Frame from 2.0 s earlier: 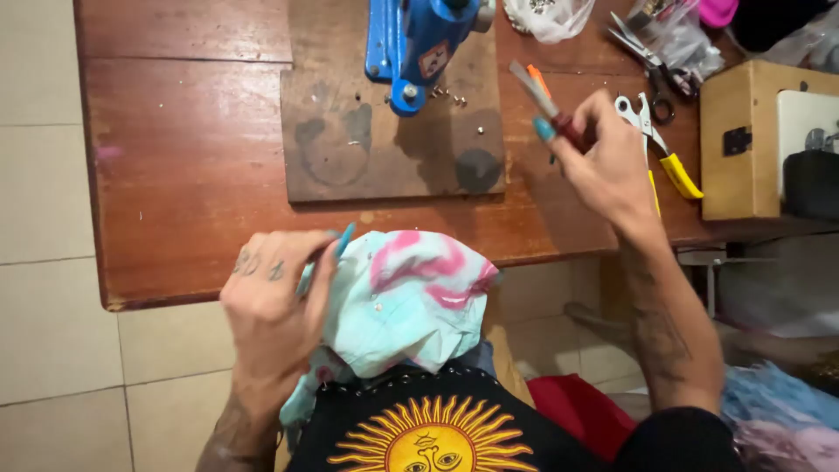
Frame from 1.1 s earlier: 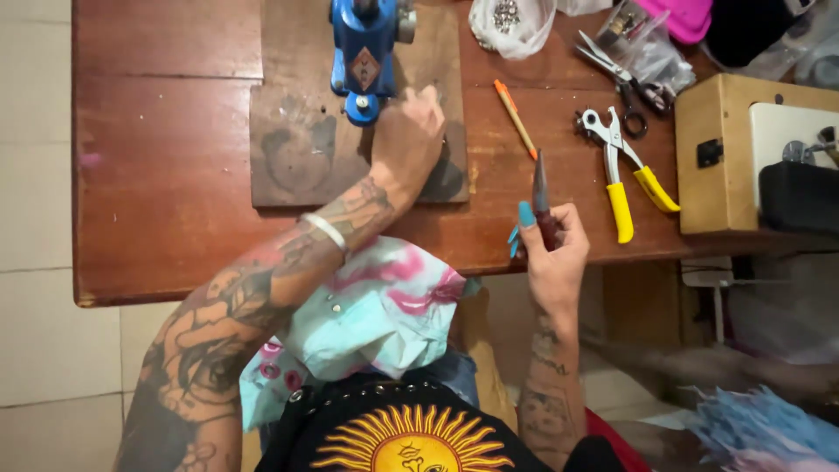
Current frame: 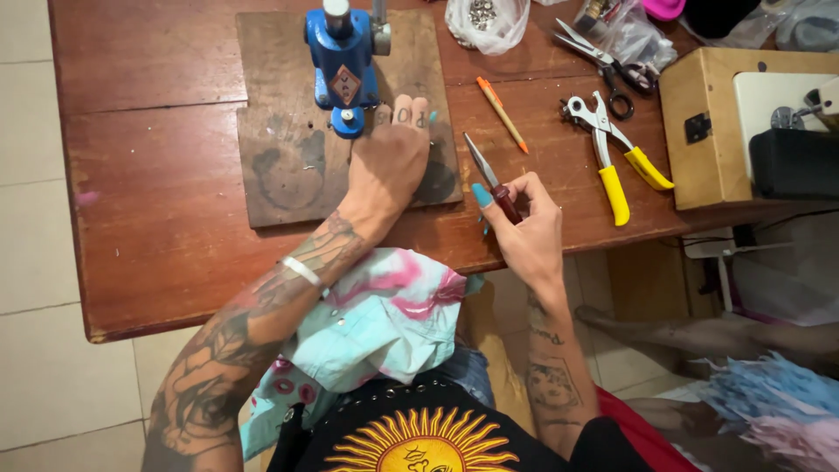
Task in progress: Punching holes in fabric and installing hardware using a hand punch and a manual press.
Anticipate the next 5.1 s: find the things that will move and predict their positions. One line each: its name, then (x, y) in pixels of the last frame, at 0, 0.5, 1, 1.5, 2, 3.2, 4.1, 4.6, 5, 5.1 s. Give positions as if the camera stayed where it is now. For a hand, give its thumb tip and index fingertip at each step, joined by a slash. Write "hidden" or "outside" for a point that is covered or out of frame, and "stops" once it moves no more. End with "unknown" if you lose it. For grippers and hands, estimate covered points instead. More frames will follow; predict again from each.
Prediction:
red-handled needle-nose pliers: (498, 191) (475, 224) (455, 227) (464, 236) (424, 221) (409, 290) (425, 281) (424, 283) (432, 283) (434, 282)
mint and pink printed garment: (374, 321) (374, 321) (374, 321) (374, 321) (363, 323) (357, 367) (352, 368) (356, 363) (361, 374) (362, 371)
small metal rivet post: hidden (407, 205) (379, 236) (394, 241) (365, 227) (367, 320) (384, 307) (389, 310) hidden hidden
left hand: (419, 120)/(416, 118) (382, 190)/(380, 206) (369, 227)/(368, 244) (365, 239)/(358, 251) (310, 276)/(302, 299) (298, 328)/(318, 322) (310, 315)/(315, 308) (318, 316)/(323, 297) (364, 347)/(351, 341) (366, 340)/(356, 328)
right hand: (482, 194)/(508, 209) (482, 218)/(490, 238) (477, 215)/(497, 227) (480, 230)/(503, 230) (438, 217)/(461, 221) (420, 297)/(437, 286) (434, 284)/(448, 275) (433, 286)/(462, 271) (438, 291)/(458, 278) (441, 290)/(461, 278)

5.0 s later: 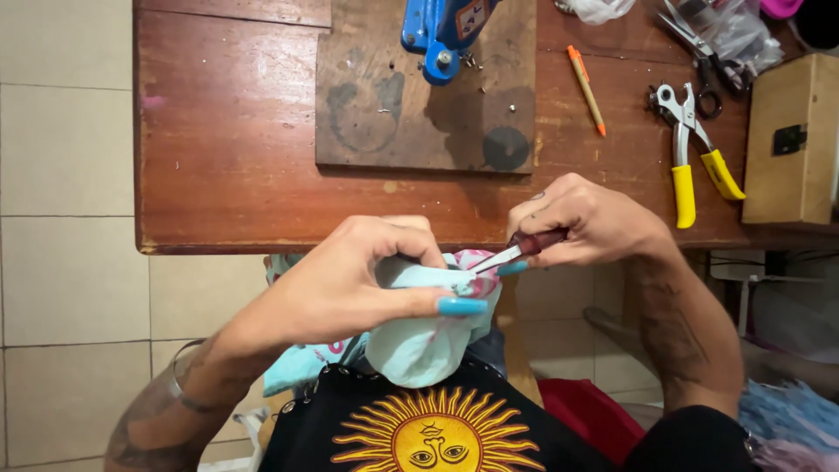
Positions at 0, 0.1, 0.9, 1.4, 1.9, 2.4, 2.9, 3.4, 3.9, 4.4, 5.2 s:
red-handled needle-nose pliers: (518, 250) (520, 250) (602, 145) (568, 133) stops
mint and pink printed garment: (422, 330) (424, 328) (438, 299) (435, 293) (427, 283) (428, 293) (428, 294) (432, 280) stops
left hand: (457, 302)/(440, 294) (459, 296)/(447, 282) (442, 259)/(435, 258) (426, 238)/(419, 243) (427, 231)/(421, 239) (429, 244)/(421, 257) (429, 242)/(422, 250) (428, 221)/(424, 220) (417, 221)/(416, 221) (413, 220)/(410, 221) (421, 214)/(418, 215)
right hand: (519, 261)/(538, 252) (522, 260)/(542, 252) (589, 171)/(615, 180) (619, 54)/(640, 50) unknown

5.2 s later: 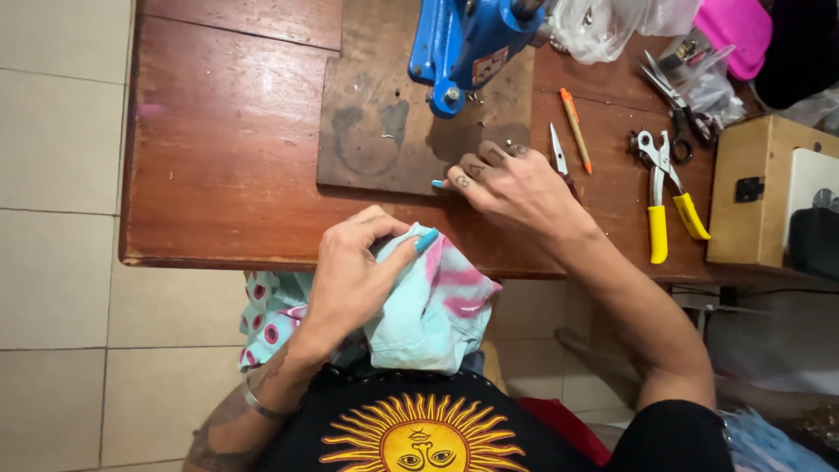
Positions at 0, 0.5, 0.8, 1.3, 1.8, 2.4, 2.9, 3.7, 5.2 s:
mint and pink printed garment: (426, 304) (413, 310) (410, 310) (413, 310) (408, 311) (413, 317) (417, 316) (419, 328) (418, 362)
round silver rivet cap: hidden hidden hidden hidden (426, 176) hidden hidden hidden (432, 294)
left hand: (422, 240)/(419, 241) (415, 246)/(411, 245) (410, 246)/(406, 247) (408, 250)/(405, 251) (404, 254)/(399, 257) (405, 258)/(403, 262) (412, 256)/(411, 262) (424, 267)/(425, 270) (425, 292)/(420, 301)
right hand: (463, 173)/(460, 175) (456, 168)/(441, 163) (448, 163)/(441, 150) (429, 180)/(432, 164) (436, 176)/(449, 160) (422, 201)/(419, 192) (437, 185)/(443, 179) (453, 276)/(455, 267) (442, 290)/(436, 281)

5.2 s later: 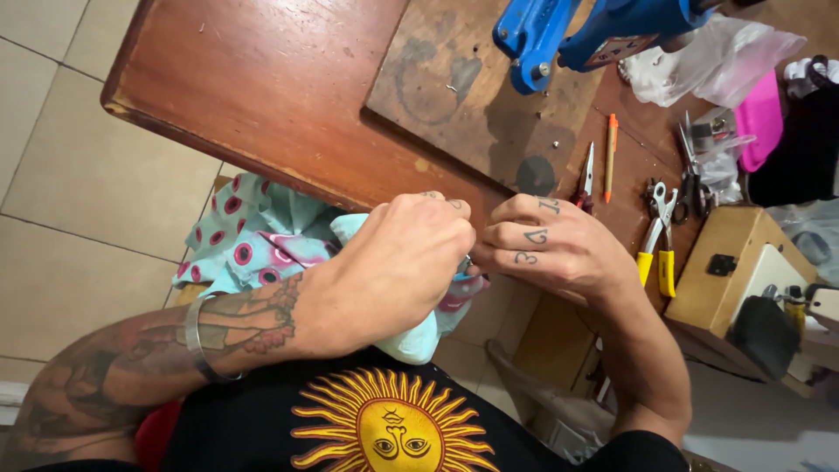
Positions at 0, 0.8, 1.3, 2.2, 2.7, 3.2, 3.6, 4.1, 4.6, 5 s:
mint and pink printed garment: (419, 328) (426, 327) (452, 299) (467, 195) (464, 192) (457, 194) (466, 195) (456, 199) (450, 209) (445, 209)
round silver rivet cap: (467, 262) (468, 271) (489, 268) hidden hidden hidden hidden hidden hidden hidden
left hand: (446, 260)/(441, 267) (467, 272)/(445, 285) (491, 268)/(486, 258) (534, 51)/(522, 73) (531, 44)/(513, 64) (524, 48)/(505, 62) (522, 53)/(510, 68) (520, 53)/(506, 68) stops
right hand: (488, 261)/(477, 250) (474, 272)/(478, 264) (560, 235)/(483, 212) (579, 83)/(564, 92) (566, 69)/(562, 87) (558, 82)/(557, 94) (762, 1)/outside unknown

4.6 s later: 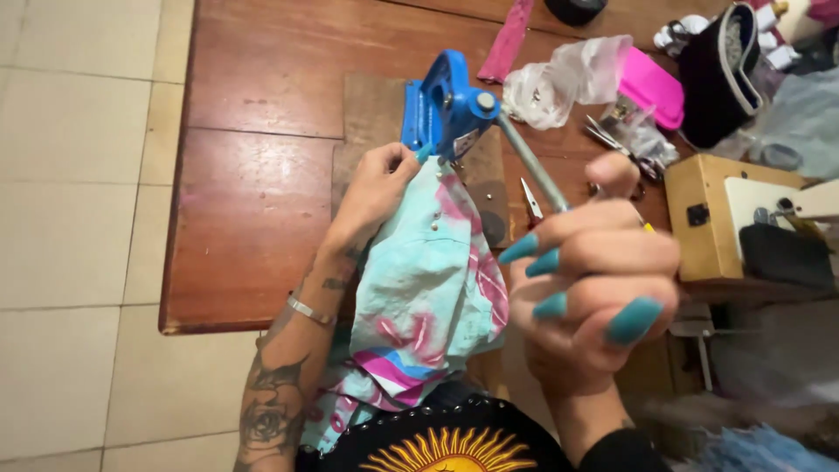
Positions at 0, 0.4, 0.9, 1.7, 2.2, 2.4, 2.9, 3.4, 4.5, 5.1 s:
mint and pink printed garment: (422, 282) (419, 283) (418, 267) (428, 268) (436, 290) (436, 308) (456, 370) (454, 378) (412, 378) (420, 382)
metal lever of the blue press: (535, 164) (521, 192) (529, 27) (535, 50) (535, 50) (535, 50) hidden hidden hidden hidden
small cylindrical metal press die: hidden hidden hidden hidden hidden hidden (465, 327) (474, 328) hidden (437, 158)
round silver rivet cap: hidden hidden hidden (437, 163) (444, 222) (443, 252) hidden hidden hidden (375, 394)
left hand: (413, 159)/(412, 170) (413, 159)/(412, 171) (413, 150)/(411, 165) (422, 141)/(420, 155) (437, 222)/(432, 219) (444, 264)/(434, 258) (453, 334)/(443, 343) (441, 360)/(441, 358) (386, 374)/(398, 362) (386, 379)/(402, 369)
right hand: (649, 304)/(575, 305) (578, 351)/(522, 340) (496, 166)/(493, 197) (444, 160)/(449, 166) (457, 223)/(453, 217) (460, 264)/(454, 256) (496, 312)/(466, 318) (489, 289)/(469, 297) (428, 160)/(439, 156) (440, 174)/(447, 161)

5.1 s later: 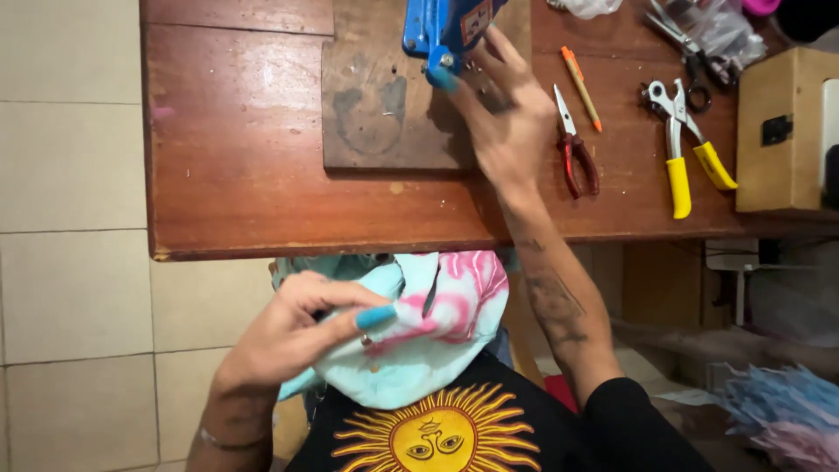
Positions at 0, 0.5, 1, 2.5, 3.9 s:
mint and pink printed garment: (417, 328) (451, 352) (420, 333) (515, 314) (488, 398)
round silver rivet cap: (366, 340) (441, 302) (323, 178) hidden hidden
left hand: (378, 323)/(398, 313) (471, 307)/(468, 338) (336, 165)/(335, 190) (560, 215)/(582, 176) (381, 248)/(367, 272)
right hand: (449, 79)/(459, 60) (569, 298)/(540, 299) (579, 323)/(554, 311) (535, 382)/(562, 278) outside

